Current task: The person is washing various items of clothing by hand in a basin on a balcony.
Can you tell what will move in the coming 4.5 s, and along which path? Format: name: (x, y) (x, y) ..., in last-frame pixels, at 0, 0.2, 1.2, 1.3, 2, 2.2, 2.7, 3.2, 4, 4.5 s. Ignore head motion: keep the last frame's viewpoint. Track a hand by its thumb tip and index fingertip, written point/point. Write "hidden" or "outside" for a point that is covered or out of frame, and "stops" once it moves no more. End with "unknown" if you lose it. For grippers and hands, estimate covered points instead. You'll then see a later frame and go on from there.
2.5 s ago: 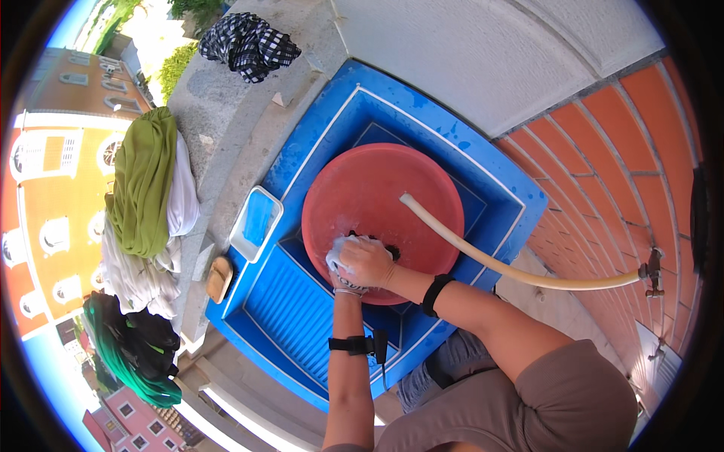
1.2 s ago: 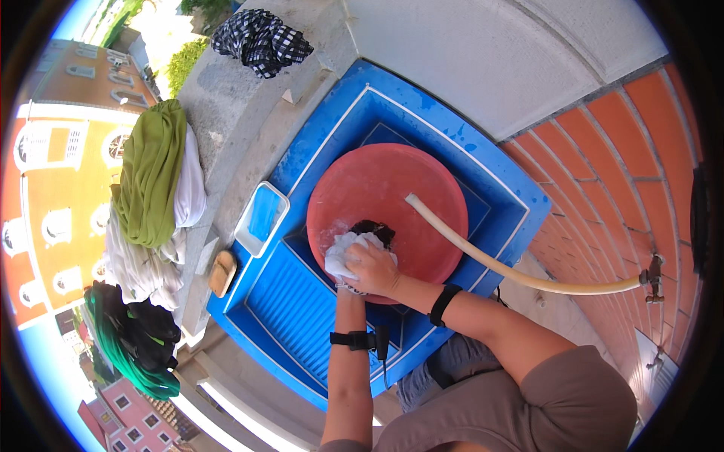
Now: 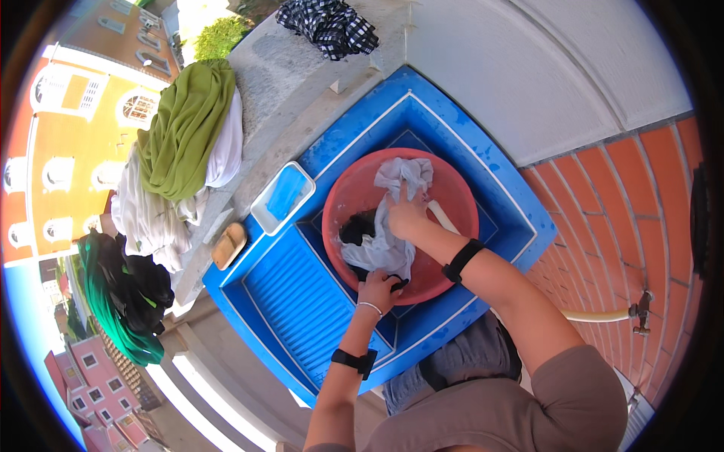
white garment with black trim: (387, 232) (381, 227) (387, 225) (388, 229) (378, 222) (356, 243) (358, 245) (369, 226) (345, 263) (366, 237)
left hand: (402, 289)/(399, 279) (403, 278)/(395, 271) (366, 299)/(360, 294) (379, 290)/(374, 278) (399, 272)/(392, 251) (388, 275)/(378, 253) (346, 268)/(329, 249) (384, 272)/(378, 250) (337, 237)/(345, 223) (363, 262)/(330, 232)
right hand: (398, 212)/(392, 196) (396, 214)/(387, 196) (404, 168)/(403, 158) (397, 179)/(393, 167) (388, 223)/(398, 200) (354, 240)/(354, 220) (358, 238)/(347, 208) (397, 228)/(396, 207) (332, 321)/(344, 286) (392, 224)/(405, 206)

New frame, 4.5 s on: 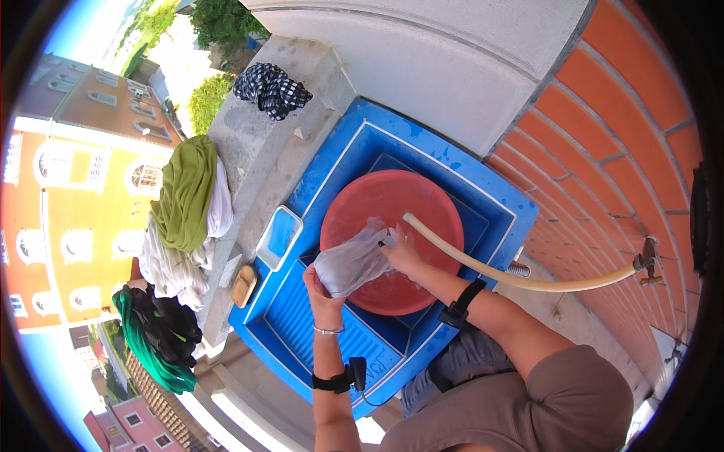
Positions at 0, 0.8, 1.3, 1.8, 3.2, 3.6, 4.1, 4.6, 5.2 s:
white garment with black trim: (353, 260) (336, 289) (349, 296) (359, 292) (352, 300) (363, 328) (370, 330) (323, 287) (223, 149)
black and white checked garment: (271, 89) (271, 89) (271, 89) (271, 89) (271, 89) (271, 89) (271, 89) (271, 89) (261, 78)
left hand: (349, 281)/(317, 261) (298, 284)/(309, 268) (311, 282)/(330, 266) (330, 257)/(337, 249) (332, 268)/(354, 266) (363, 277)/(373, 277) (369, 289)/(377, 290) (353, 309)/(333, 301) (357, 293)/(340, 281)
right hand: (377, 244)/(388, 224) (359, 262)/(341, 276) (369, 271)/(346, 289) (375, 305)/(363, 296) (352, 294)/(346, 285) (357, 326)/(354, 324) (368, 326)/(363, 324) (344, 257)/(330, 257) (240, 118)/(231, 97)

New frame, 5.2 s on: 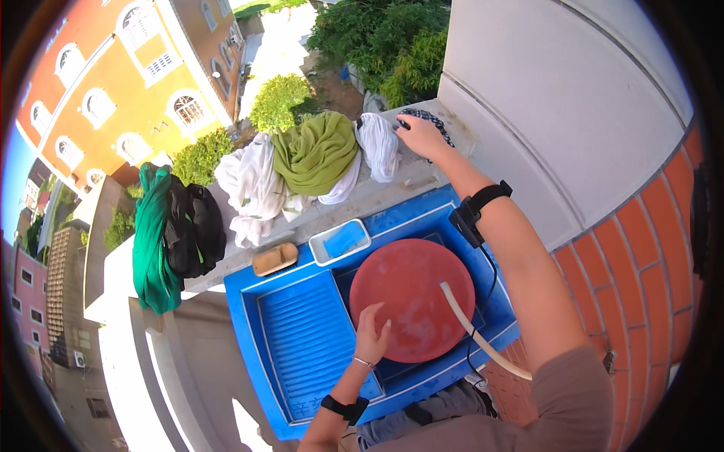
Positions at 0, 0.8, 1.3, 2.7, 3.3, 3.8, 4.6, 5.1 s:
black and white checked garment: (430, 125) (425, 285) (388, 296) (400, 317) (392, 326) (408, 291) (431, 271) (391, 300)
left hand: (387, 319)/(381, 302) (411, 305)/(400, 289) (399, 331)/(400, 311) (385, 321)/(379, 309) (349, 321)/(358, 314) (317, 291)/(347, 256) (306, 257)/(372, 182) (382, 319)/(384, 298)
right hand: (395, 138)/(395, 117) (445, 252)/(437, 250) (410, 313)/(406, 305) (405, 314)/(400, 304) (420, 308)/(416, 309) (474, 261)/(448, 242) (560, 189)/(533, 164) (411, 312)/(413, 296)

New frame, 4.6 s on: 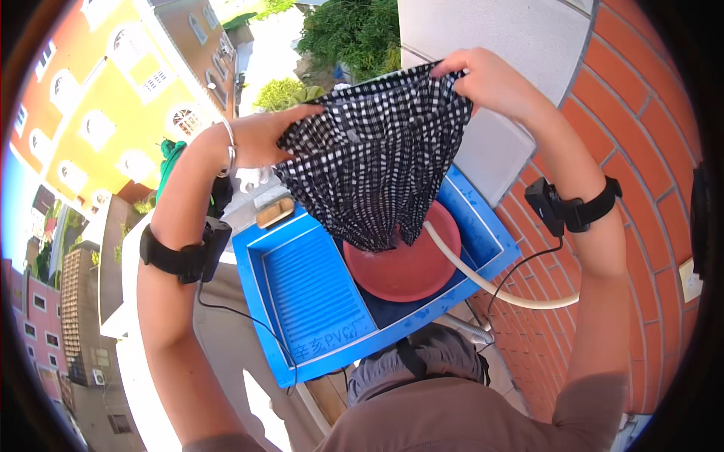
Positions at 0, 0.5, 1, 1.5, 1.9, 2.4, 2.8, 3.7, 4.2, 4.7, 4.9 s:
black and white checked garment: (376, 158) (386, 253) (387, 252) (398, 234) (378, 230) (378, 221) (392, 258) (400, 251) (397, 259) (405, 248) (398, 256)
left hand: (286, 151)/(325, 102) (378, 270)/(379, 251) (359, 278)/(366, 263) (357, 235)/(362, 230) (366, 203)/(370, 181) (314, 224)/(318, 207) (383, 267)/(362, 257) (361, 248)/(373, 249) (377, 280)/(364, 261) (365, 240)/(381, 244) (366, 254)/(373, 254)
right hand: (466, 86)/(443, 76) (405, 263)/(407, 249) (407, 259)/(409, 250) (376, 243)/(372, 231) (393, 226)/(381, 228) (415, 212)/(412, 209) (393, 241)/(395, 224) (374, 240)/(379, 239) (389, 253)/(388, 237) (378, 252)/(381, 247) (374, 251)/(378, 245)

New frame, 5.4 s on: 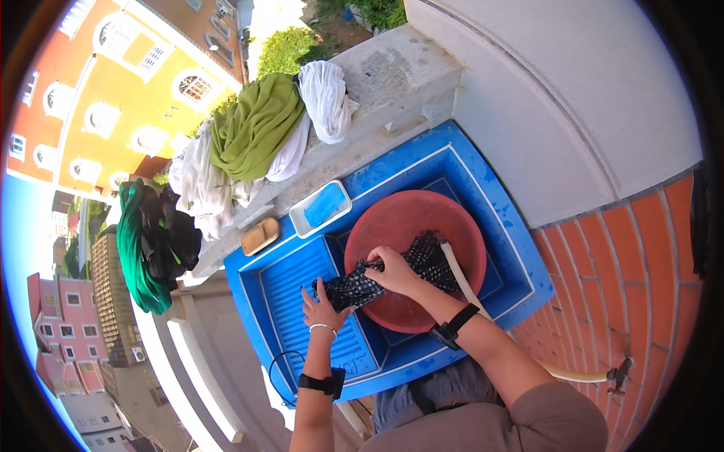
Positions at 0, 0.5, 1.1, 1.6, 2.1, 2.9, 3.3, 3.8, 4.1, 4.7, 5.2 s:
black and white checked garment: (390, 275) (363, 285) (390, 271) (384, 276) (387, 270) (399, 256) (392, 269) (381, 264) (391, 265) (400, 263) (382, 265)
left hand: (352, 299)/(323, 273) (326, 303)/(308, 281) (374, 298)/(371, 280) (368, 264)/(376, 258) (375, 258)/(389, 256) (388, 283)/(394, 269) (367, 249)/(377, 244) (363, 255)/(380, 251) (375, 261)/(366, 255) (397, 286)/(388, 262) (366, 266)/(356, 258)
right hand: (368, 267)/(373, 257) (406, 282)/(399, 262) (406, 254)/(408, 238) (387, 278)/(398, 262) (391, 273)/(396, 262) (414, 262)/(410, 234) (396, 268)/(399, 254) (370, 283)/(376, 278) (407, 227)/(413, 222) (416, 254)/(413, 245) (389, 228)/(377, 214)

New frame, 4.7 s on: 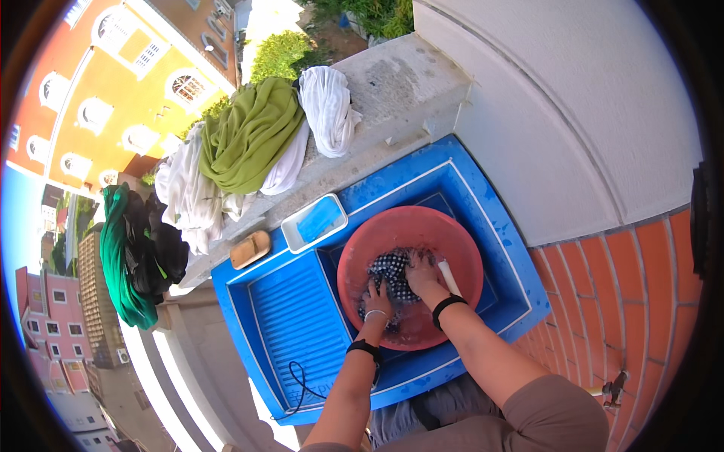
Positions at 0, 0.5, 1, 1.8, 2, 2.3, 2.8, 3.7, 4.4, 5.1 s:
black and white checked garment: (393, 278) (378, 283) (376, 252) (395, 271) (390, 277) (401, 281) (402, 281) (390, 268) (384, 279) (377, 302)
left hand: (389, 301)/(381, 276) (359, 282)/(349, 273) (315, 257)/(306, 247) (362, 296)/(353, 279) (355, 296)/(346, 280) (354, 289)/(346, 272) (351, 276)/(343, 259) (363, 257)/(360, 243) (382, 279)/(380, 262) (370, 308)/(370, 274)
right hand: (409, 269)/(407, 260) (390, 249)/(378, 233) (430, 119)/(364, 65) (414, 292)/(409, 284) (409, 301)/(402, 292) (420, 305)/(412, 296) (417, 305)/(415, 298) (438, 286)/(403, 271) (408, 288)/(402, 271) (389, 304)/(392, 271)

